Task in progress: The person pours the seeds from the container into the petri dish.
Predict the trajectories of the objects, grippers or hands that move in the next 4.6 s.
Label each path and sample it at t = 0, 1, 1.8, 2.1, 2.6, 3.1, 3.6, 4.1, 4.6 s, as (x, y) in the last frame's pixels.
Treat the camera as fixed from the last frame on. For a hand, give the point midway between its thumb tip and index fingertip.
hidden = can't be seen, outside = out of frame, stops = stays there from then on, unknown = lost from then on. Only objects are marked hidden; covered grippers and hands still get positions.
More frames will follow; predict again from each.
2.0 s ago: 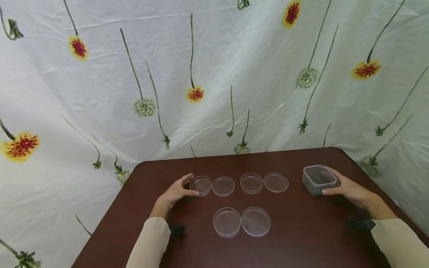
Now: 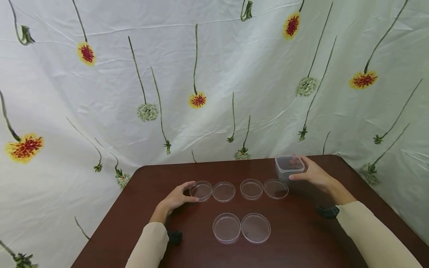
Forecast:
clear square plastic seed container: (290, 169) (244, 164) (219, 168) (215, 168) (210, 171) (206, 175) stops
right hand: (282, 166) (238, 162) (213, 166) (210, 167) (204, 169) (201, 172) stops

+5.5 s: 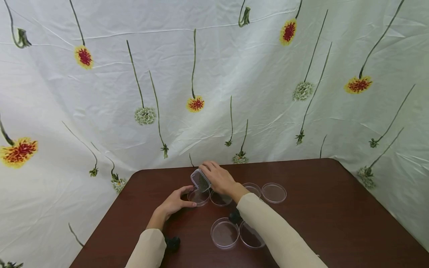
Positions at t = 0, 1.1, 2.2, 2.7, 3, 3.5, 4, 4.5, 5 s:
clear square plastic seed container: (201, 179) (201, 181) (204, 173) (204, 173) (206, 173) (210, 170) (223, 164) (231, 163) (240, 164)
right hand: (196, 175) (196, 175) (199, 172) (198, 172) (199, 170) (203, 167) (217, 162) (225, 161) (233, 161)

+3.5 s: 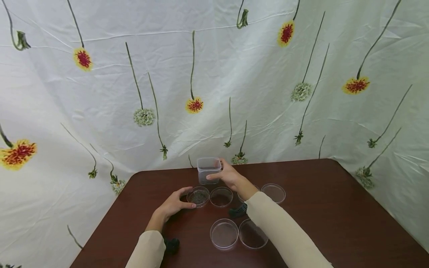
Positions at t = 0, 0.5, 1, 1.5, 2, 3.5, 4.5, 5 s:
clear square plastic seed container: (209, 170) (222, 165) (230, 164) (239, 164) (250, 166) (309, 177) (320, 188) (320, 187)
right hand: (203, 168) (216, 163) (224, 162) (232, 162) (244, 163) (301, 175) (311, 186) (313, 180)

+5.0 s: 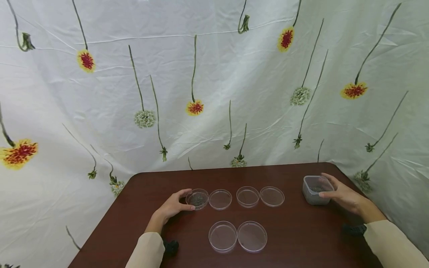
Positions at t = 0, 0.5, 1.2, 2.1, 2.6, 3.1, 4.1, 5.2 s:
right hand: (312, 183) (309, 169) (289, 162) (251, 163) (231, 167) (216, 178) (212, 199) (205, 189)

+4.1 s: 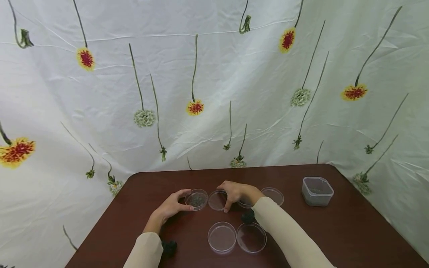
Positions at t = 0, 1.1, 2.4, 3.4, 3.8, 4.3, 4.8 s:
clear round petri dish lid: (219, 200) (215, 193) (202, 193) (196, 197) stops
left hand: (184, 198) (184, 198) (184, 198) (184, 198) (183, 198) (182, 197) (180, 190)
right hand: (211, 199) (205, 190) (191, 189) (190, 196) (189, 197) (191, 196) (197, 188)

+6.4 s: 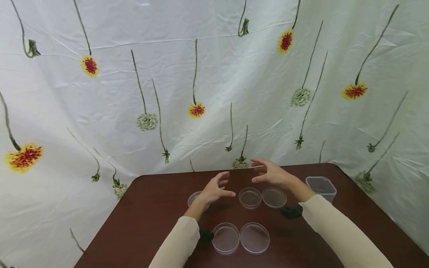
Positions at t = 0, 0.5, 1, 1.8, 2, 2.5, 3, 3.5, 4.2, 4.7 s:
clear square plastic seed container: (320, 191) (320, 191) (320, 191) (320, 191) (320, 191) (321, 191) (318, 187) (309, 180) (281, 173) (263, 175)
left hand: (224, 182) (234, 190) (238, 193) stops
right hand: (242, 169) (263, 171) (288, 171) (313, 172) (315, 179) (312, 186) (308, 182) (298, 176) (271, 169) (255, 171)

